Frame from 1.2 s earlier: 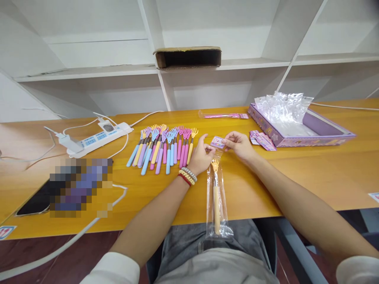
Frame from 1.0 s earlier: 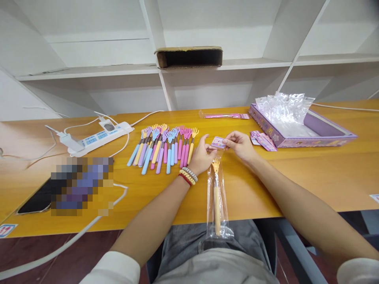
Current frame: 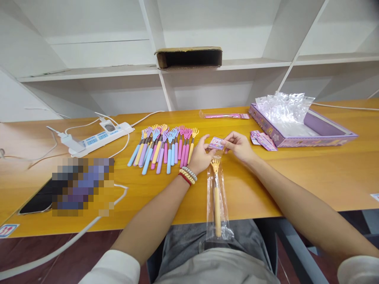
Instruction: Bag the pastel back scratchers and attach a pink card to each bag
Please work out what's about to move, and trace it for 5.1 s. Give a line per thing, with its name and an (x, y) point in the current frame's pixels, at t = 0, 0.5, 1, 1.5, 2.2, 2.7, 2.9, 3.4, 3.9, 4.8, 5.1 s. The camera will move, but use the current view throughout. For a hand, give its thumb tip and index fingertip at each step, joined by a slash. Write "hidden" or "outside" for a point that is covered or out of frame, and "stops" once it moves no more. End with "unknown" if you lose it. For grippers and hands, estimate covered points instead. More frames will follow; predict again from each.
pink card: (217, 144) (217, 144) (217, 146) (219, 146) (216, 148) (217, 149) (216, 150) (217, 151) (216, 153) stops
left hand: (216, 150)/(210, 135) (217, 151)/(212, 136) (217, 152)/(212, 137) (216, 150)/(211, 137) (216, 151)/(214, 139) (216, 151)/(215, 139) (216, 150)/(214, 139) (216, 146)/(214, 141) (215, 148)/(213, 142) (210, 151)/(215, 146) (209, 150)/(211, 142)
right hand: (222, 143)/(227, 143) (222, 142)/(226, 142) (222, 145)/(226, 145) (223, 147)/(228, 146) (220, 150)/(224, 148) (220, 147)/(219, 148) (218, 150)/(219, 149) (218, 147)/(219, 150) (218, 147)/(219, 150) (222, 150)/(216, 151) (222, 150)/(214, 152)

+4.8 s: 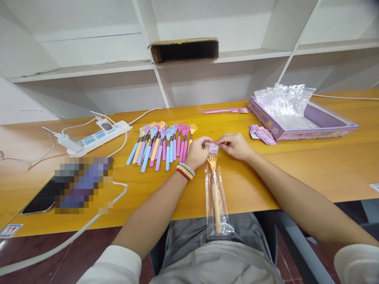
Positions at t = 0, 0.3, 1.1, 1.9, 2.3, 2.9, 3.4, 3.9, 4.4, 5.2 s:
yellow back scratcher in clear bag: (215, 192) (215, 192) (216, 192) (216, 190) (216, 188) (218, 185) (219, 168) (219, 163) (217, 156) (217, 144)
pink card: (213, 149) (213, 150) (215, 147) (215, 147) (214, 145) (215, 144) (221, 137) (212, 134) (210, 129) (209, 123)
left hand: (209, 147)/(213, 142) (207, 146)/(209, 138) (210, 146)/(211, 138) (211, 147)/(212, 140) (208, 147)/(211, 139) (207, 146)/(210, 139) (212, 148)/(212, 141) (220, 157)/(216, 150) (216, 150)/(209, 146) (224, 160)/(210, 157)
right hand: (221, 145)/(214, 147) (220, 146)/(213, 148) (215, 149)/(218, 152) (217, 150)/(215, 151) (218, 148)/(215, 148) (223, 147)/(215, 144) (229, 135)/(230, 125) (225, 147)/(220, 148) (217, 159)/(220, 153) (217, 150)/(233, 161)

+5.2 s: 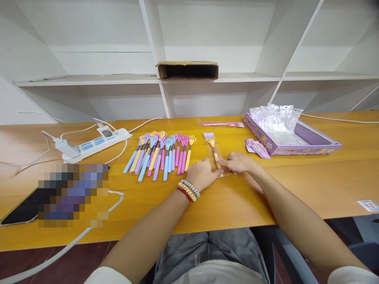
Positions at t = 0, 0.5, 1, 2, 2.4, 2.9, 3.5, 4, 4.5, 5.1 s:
yellow back scratcher in clear bag: (216, 155) (212, 153) (220, 140) (222, 124) stops
pink card: (208, 136) (207, 133) (232, 124) (239, 125) (240, 125) (243, 125) stops
yellow back scratcher: (189, 153) (189, 153) (189, 153) (189, 153) (189, 153) (189, 153) (189, 153) (192, 151) (204, 158) (204, 158)
left hand: (223, 171)/(209, 168) (219, 165)/(207, 171) (211, 152)/(207, 162) (218, 168)/(211, 166) (217, 168)/(211, 166) (215, 170)/(210, 167) (191, 155)/(187, 153) (194, 155)/(188, 154) (205, 161)/(198, 164) (204, 158)/(200, 159)
right hand: (216, 162)/(231, 173) (216, 167)/(219, 170) (219, 149)/(227, 152) (208, 122)/(209, 127) (206, 127)/(212, 134) (214, 150)/(213, 144) (224, 153)/(222, 153) (223, 154)/(223, 157) (254, 150)/(257, 148) (256, 149)/(261, 144)

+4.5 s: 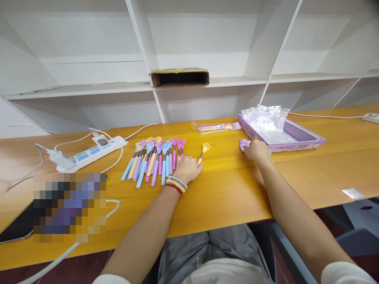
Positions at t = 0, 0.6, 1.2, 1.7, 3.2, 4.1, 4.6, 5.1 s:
yellow back scratcher: (200, 160) (200, 161) (200, 161) (200, 162) (201, 165) (204, 169) stops
pink card: hidden hidden hidden hidden (223, 149) (243, 140) hidden hidden
left hand: (201, 163)/(195, 166) (201, 160)/(196, 162) (201, 162)/(199, 163) (200, 165)/(199, 160) (202, 166)/(202, 161) (206, 169)/(205, 167) (207, 167)/(205, 168) (206, 164)/(204, 163)
right hand: (247, 149)/(250, 147) (250, 149)/(253, 143) (248, 151)/(250, 145) (249, 149)/(248, 143) (221, 150)/(223, 155) (244, 142)/(244, 143) (263, 133)/(263, 133) unknown

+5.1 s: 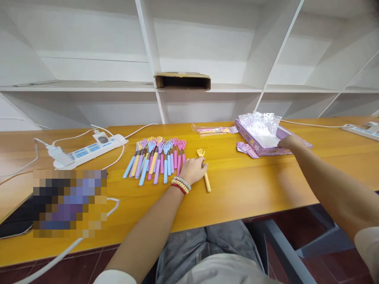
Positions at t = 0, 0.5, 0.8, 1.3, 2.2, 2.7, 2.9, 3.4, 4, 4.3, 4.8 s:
yellow back scratcher: (204, 170) (205, 172) (205, 172) (205, 172) (205, 171) (211, 164) (216, 150) (210, 157) (212, 155) stops
clear plastic bag: hidden (272, 125) (221, 145) (194, 140) (185, 128) (176, 126) (175, 130) (163, 136) (169, 140) (175, 141) (181, 142)
left hand: (206, 164)/(204, 163) (208, 162)/(206, 160) (198, 148)/(206, 150) (198, 151)/(198, 148) (195, 150)/(190, 149) (190, 147)/(186, 147) (191, 146)/(185, 147) (183, 142)/(183, 146) (186, 141)/(185, 147) (190, 143)/(189, 146) (197, 147)/(195, 148)

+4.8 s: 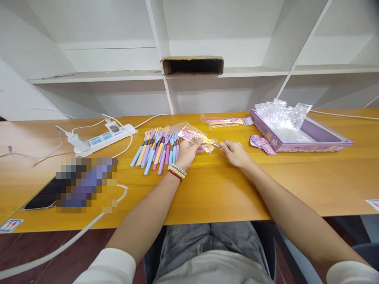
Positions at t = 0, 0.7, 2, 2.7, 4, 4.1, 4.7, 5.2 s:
yellow back scratcher: (220, 148) (218, 145) (198, 143) (193, 144) (194, 148) stops
clear plastic bag: (186, 133) (193, 134) (191, 140) (189, 141) (190, 144) (190, 144) (188, 139) (187, 141)
left hand: (203, 139)/(201, 140) (210, 145)/(210, 144) (190, 133)/(188, 138) (188, 132)/(189, 136) (168, 130)/(174, 133) (170, 129)/(173, 132) (185, 131)/(184, 133) (186, 133)/(184, 135)
right hand: (221, 144)/(223, 152) (217, 148)/(217, 149) (213, 155)/(216, 151) (212, 161)/(215, 150) (215, 170)/(206, 156) (216, 170)/(208, 156) (212, 165)/(215, 154) (210, 168)/(210, 155)

